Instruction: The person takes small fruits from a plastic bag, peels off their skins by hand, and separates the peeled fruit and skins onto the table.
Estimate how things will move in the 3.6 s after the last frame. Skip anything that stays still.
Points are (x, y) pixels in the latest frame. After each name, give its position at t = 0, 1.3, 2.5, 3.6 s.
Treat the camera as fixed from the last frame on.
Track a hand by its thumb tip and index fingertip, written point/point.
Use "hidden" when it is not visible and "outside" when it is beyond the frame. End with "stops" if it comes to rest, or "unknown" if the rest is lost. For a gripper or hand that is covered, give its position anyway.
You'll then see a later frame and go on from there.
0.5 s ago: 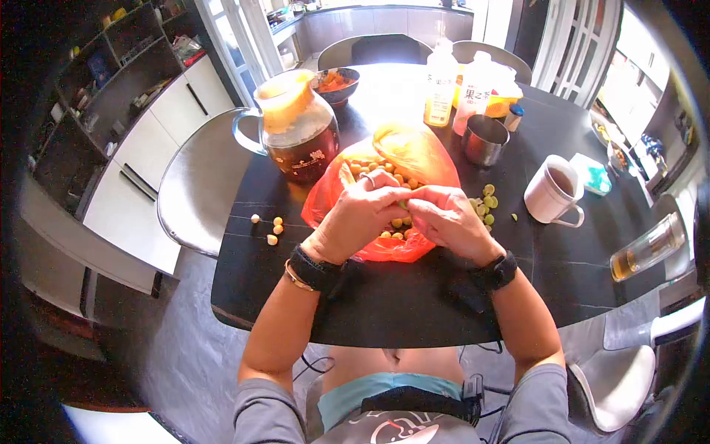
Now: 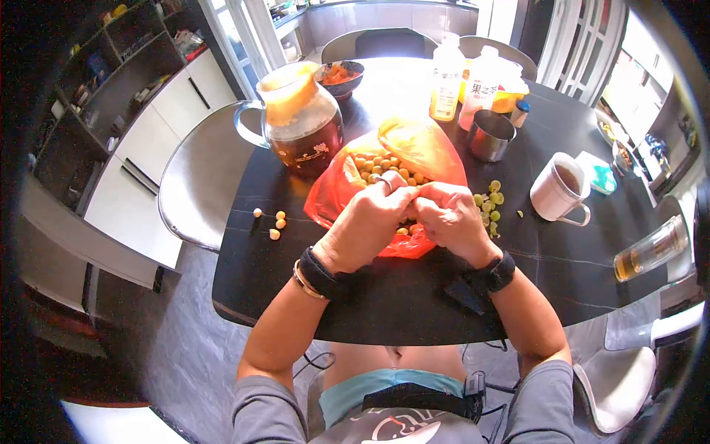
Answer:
left hand: (410, 211)/(414, 195) (405, 192)/(407, 172) (400, 209)/(408, 199) (402, 192)/(403, 171)
right hand: (418, 205)/(408, 207) (427, 182)/(412, 189) (416, 203)/(407, 206) (418, 189)/(408, 190)

